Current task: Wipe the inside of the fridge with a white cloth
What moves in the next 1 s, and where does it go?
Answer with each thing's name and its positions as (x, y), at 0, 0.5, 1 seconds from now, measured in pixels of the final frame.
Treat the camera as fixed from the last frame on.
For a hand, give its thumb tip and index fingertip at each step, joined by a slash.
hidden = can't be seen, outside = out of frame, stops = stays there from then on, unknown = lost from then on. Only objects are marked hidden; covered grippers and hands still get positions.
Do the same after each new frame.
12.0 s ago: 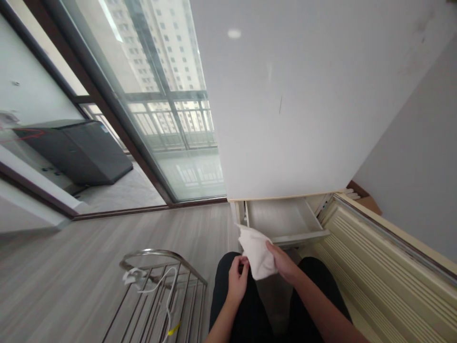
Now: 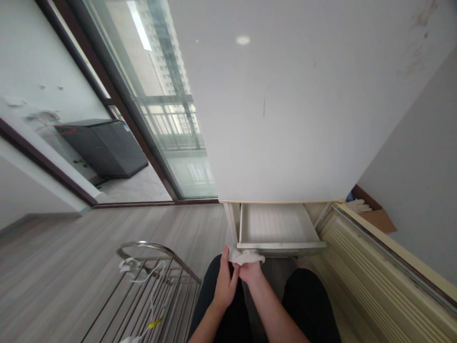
white cloth: (246, 256) (274, 244) hidden
left hand: (236, 265)/(228, 248) (228, 276)/(224, 261) (247, 267)/(243, 254)
right hand: (246, 243)/(239, 245) (271, 241)/(269, 243) unknown

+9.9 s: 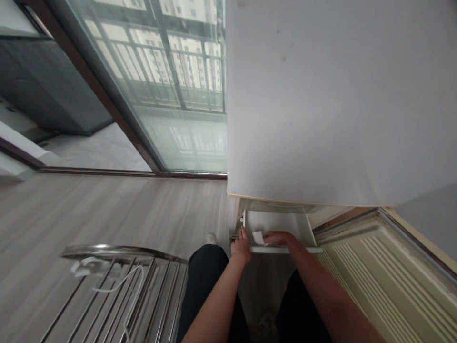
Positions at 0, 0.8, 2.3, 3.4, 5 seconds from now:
white cloth: (259, 238) (267, 219) (268, 234) (273, 262) (270, 280)
left hand: (249, 257)/(245, 228) (248, 258)/(245, 232) (247, 255)/(244, 231) (264, 270)/(263, 266) (277, 310)/(299, 303)
right hand: (270, 244)/(269, 247) (265, 219)/(273, 217) (271, 244)/(268, 243) (269, 274)/(264, 268) (270, 274)/(265, 269)

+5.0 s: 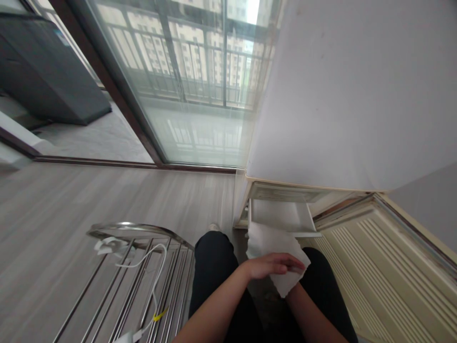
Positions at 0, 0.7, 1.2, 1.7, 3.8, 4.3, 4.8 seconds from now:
white cloth: (277, 255) (247, 214) (250, 219) (254, 225) (301, 237) (316, 226) (303, 207)
left hand: (288, 272)/(304, 269) (248, 221)/(243, 217) unknown
right hand: (275, 253)/(270, 250) (244, 217)/(249, 211) unknown

